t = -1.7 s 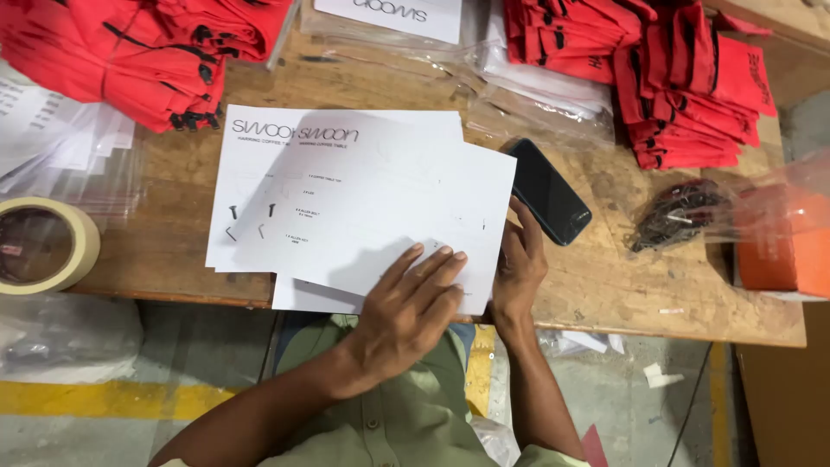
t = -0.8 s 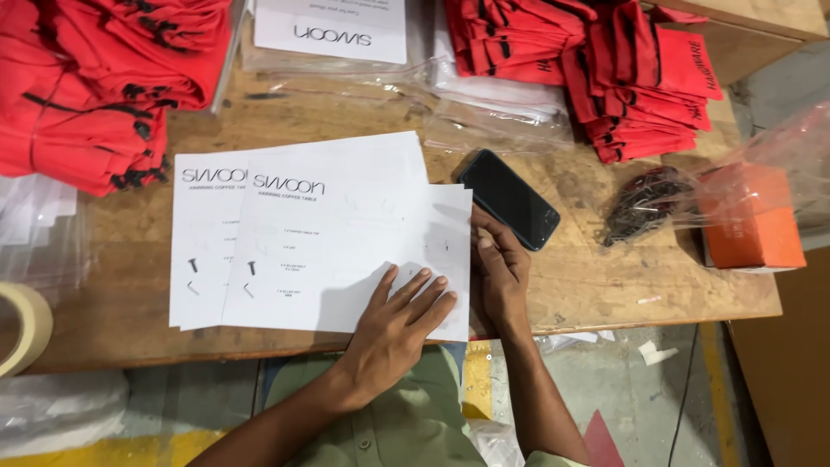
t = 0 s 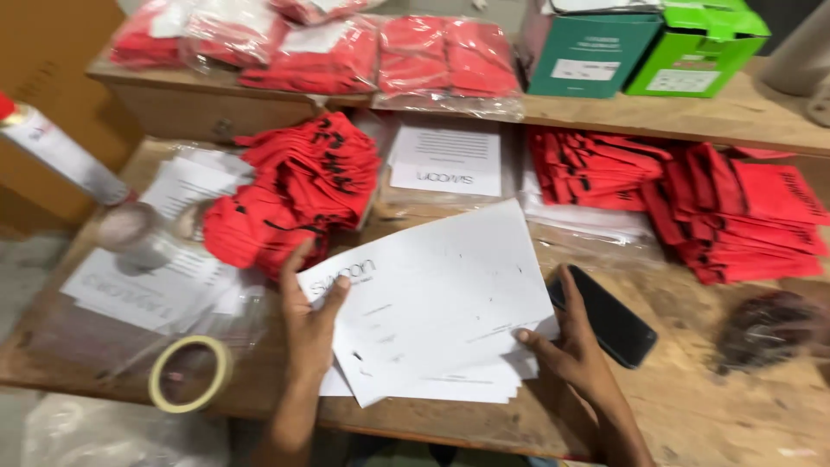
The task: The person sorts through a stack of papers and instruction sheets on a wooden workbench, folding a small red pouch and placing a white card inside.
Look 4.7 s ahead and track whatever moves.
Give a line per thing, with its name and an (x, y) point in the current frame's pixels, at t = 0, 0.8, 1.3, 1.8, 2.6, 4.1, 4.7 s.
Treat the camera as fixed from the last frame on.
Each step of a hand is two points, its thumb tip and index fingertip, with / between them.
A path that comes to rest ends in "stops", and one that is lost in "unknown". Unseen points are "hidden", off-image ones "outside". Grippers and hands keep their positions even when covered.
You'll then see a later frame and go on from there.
white Swoon instruction sheet: (434, 298) (421, 338) (420, 341) (414, 332) (418, 320) (422, 336) (419, 334)
left hand: (348, 282)/(313, 244) (338, 295)/(340, 294) (334, 296)/(334, 294) (330, 286)/(331, 282) (336, 286)/(331, 276) (351, 291)/(344, 283) (347, 291)/(340, 282)
right hand: (525, 333)/(564, 268) (507, 383)/(524, 325) (503, 382)/(513, 328) (498, 378)/(517, 319) (492, 367)/(511, 308) (730, 290)/(690, 244) (642, 362)/(683, 316)

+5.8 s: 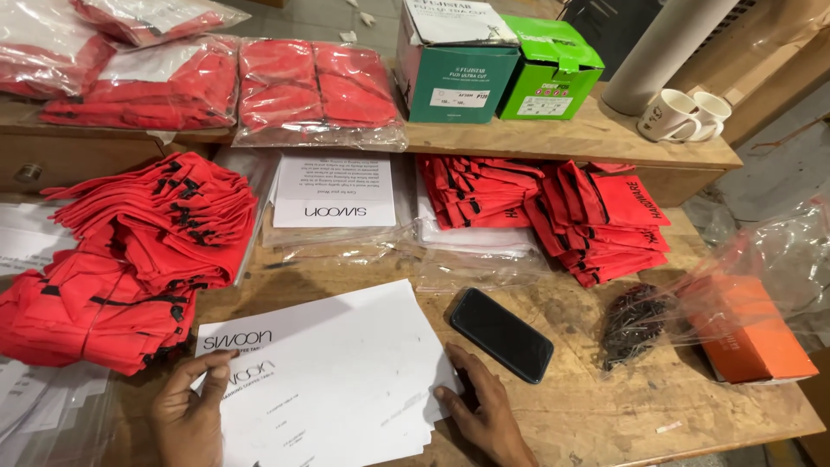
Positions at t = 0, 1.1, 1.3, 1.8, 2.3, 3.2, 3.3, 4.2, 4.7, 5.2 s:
white Swoon instruction sheet: (331, 389) (328, 397) (330, 390) (329, 384) (349, 396) (353, 400) (353, 397) (364, 384) (365, 369) (343, 360)
left hand: (226, 368)/(227, 360) (234, 361)/(239, 349) (237, 367)/(241, 354) (236, 362)/(236, 352) (251, 377)/(257, 361) (255, 385)/(261, 372) (254, 386)/(260, 373) (245, 393)/(257, 371) (239, 379)/(246, 365) (247, 364)/(240, 343)
right hand: (437, 391)/(448, 346) (421, 421)/(446, 346) (429, 416)/(451, 345) (424, 403)/(445, 336) (432, 411)/(460, 329) (439, 401)/(457, 333) (441, 396)/(456, 333) (442, 394)/(461, 336) (459, 375)/(487, 320) (439, 375)/(448, 318)

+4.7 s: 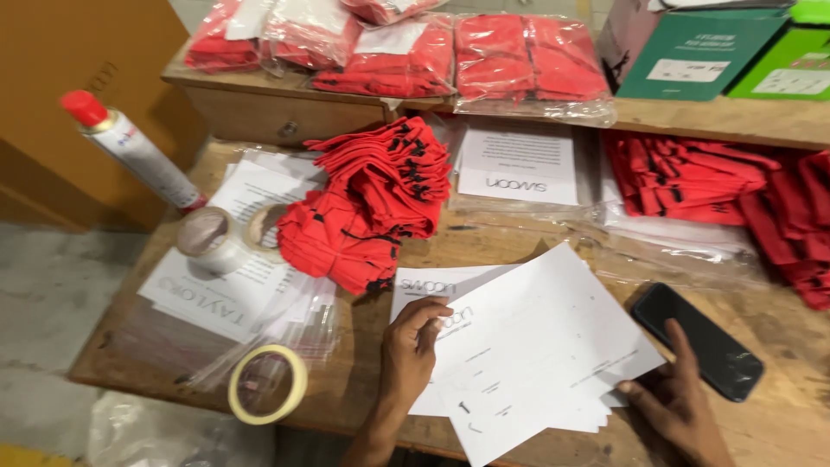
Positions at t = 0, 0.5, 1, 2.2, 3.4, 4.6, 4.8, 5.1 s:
white Swoon instruction sheet: (538, 350) (522, 334) (511, 345) (502, 349) (486, 346) (479, 353) stops
left hand: (435, 322)/(445, 311) (436, 311)/(435, 292) (423, 316)/(431, 304) (429, 315)/(422, 277) stops
right hand: (628, 390)/(675, 343) (619, 382)/(641, 327) (605, 391)/(634, 329) (572, 399)/(548, 343) (537, 406)/(502, 372) (527, 424)/(497, 382) (525, 422)/(492, 383) (524, 421)/(490, 385)

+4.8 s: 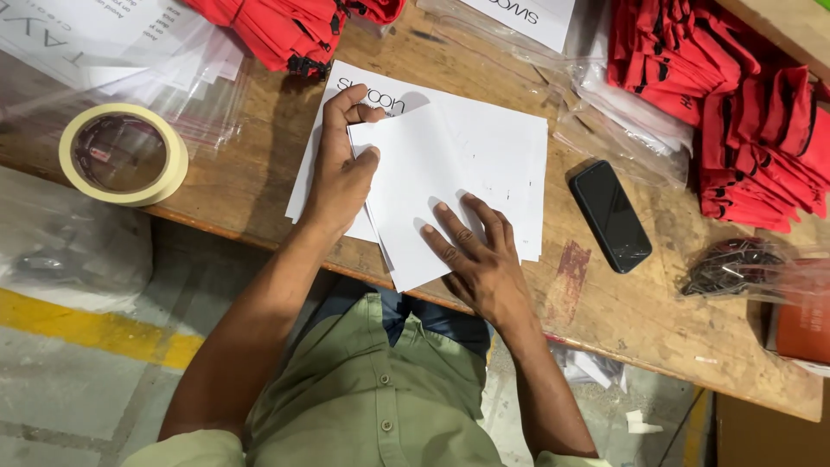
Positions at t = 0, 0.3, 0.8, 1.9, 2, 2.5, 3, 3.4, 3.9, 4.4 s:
white Swoon instruction sheet: (415, 195) (415, 195) (420, 199) (422, 203) (423, 204) (417, 223) (454, 152) (430, 168) stops
left hand: (375, 156)/(365, 91) (369, 150)/(366, 89) (362, 159)/(368, 90) (363, 155)/(346, 81) (362, 155)/(346, 82) (384, 155)/(343, 66) (447, 245)/(457, 227) (407, 261)/(424, 244) (416, 256)/(416, 246) (414, 261)/(424, 228)
right hand: (441, 270)/(423, 228) (441, 268)/(419, 230) (441, 219)/(451, 157) (456, 289)/(475, 237) (455, 319)/(476, 267) (476, 211)/(477, 207) (493, 192)/(498, 193) (473, 220)/(458, 187) (463, 234)/(438, 194) (461, 233)/(436, 196)

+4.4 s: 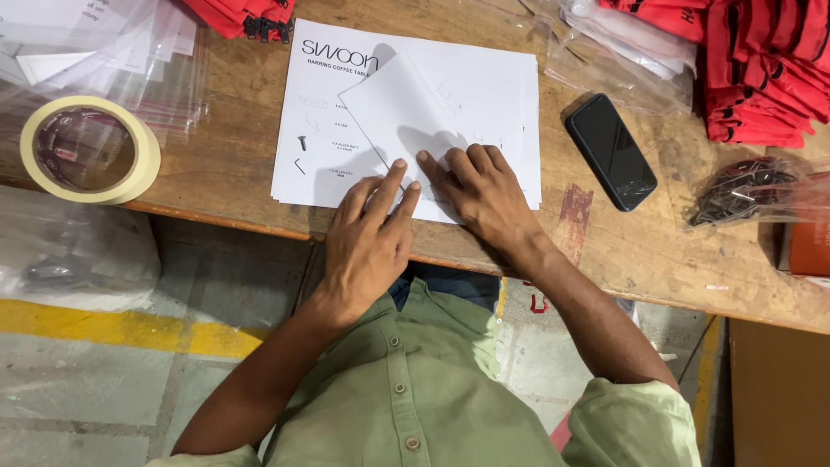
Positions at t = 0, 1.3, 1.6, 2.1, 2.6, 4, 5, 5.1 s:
white Swoon instruction sheet: (405, 123) (408, 126) (411, 126) (405, 125) (402, 122) (387, 122) (404, 139) (406, 144)
left hand: (407, 221)/(413, 185) (416, 196)/(465, 162) (417, 196)/(461, 143) (419, 194)/(473, 141) (414, 188)/(465, 152) (378, 114)/(385, 60) (377, 102)/(371, 88) (378, 105)/(371, 90)
right hand: (452, 187)/(421, 150) (476, 220)/(477, 164) (464, 223)/(464, 173) (472, 212)/(460, 168) (498, 188)/(493, 162) (404, 97)/(426, 85) unknown

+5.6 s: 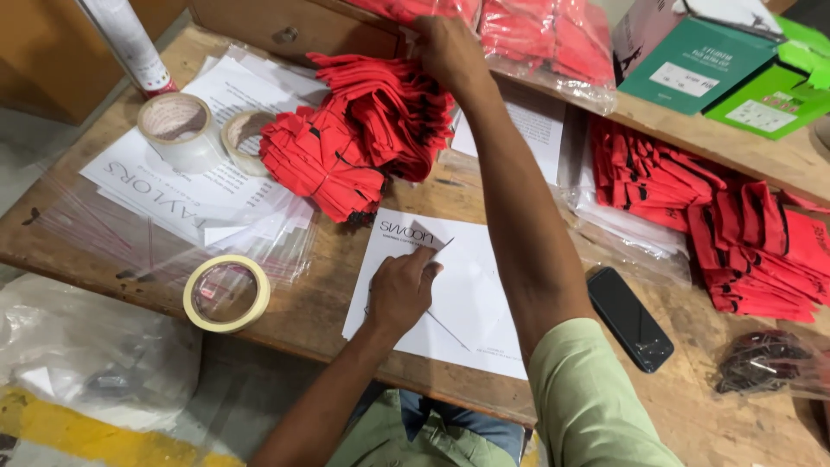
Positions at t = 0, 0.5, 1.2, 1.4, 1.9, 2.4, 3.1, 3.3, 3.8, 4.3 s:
white Swoon instruction sheet: (460, 294) (466, 295) (425, 299) (516, 306) (538, 296) (542, 278) (540, 315) (546, 309) (544, 292) (536, 300)
red HARDWARE drawstring pouch: hidden outside (499, 260) (499, 260) (487, 257) (499, 284) (461, 286) stops
left hand: (436, 266)/(432, 257) (434, 265)/(432, 253) (377, 267)/(382, 255) (503, 276)/(509, 260) (502, 292)/(499, 281) (469, 324)/(466, 312) (473, 304)/(471, 296) (472, 304)/(472, 291) stops
right hand: (420, 36)/(417, 30) outside (523, 299)/(548, 269) (528, 323)/(564, 257) (538, 309)/(532, 298) (521, 290)/(514, 298) (524, 333)/(541, 303) (519, 331)/(538, 302) (513, 312)/(532, 281) (506, 331)/(501, 301)

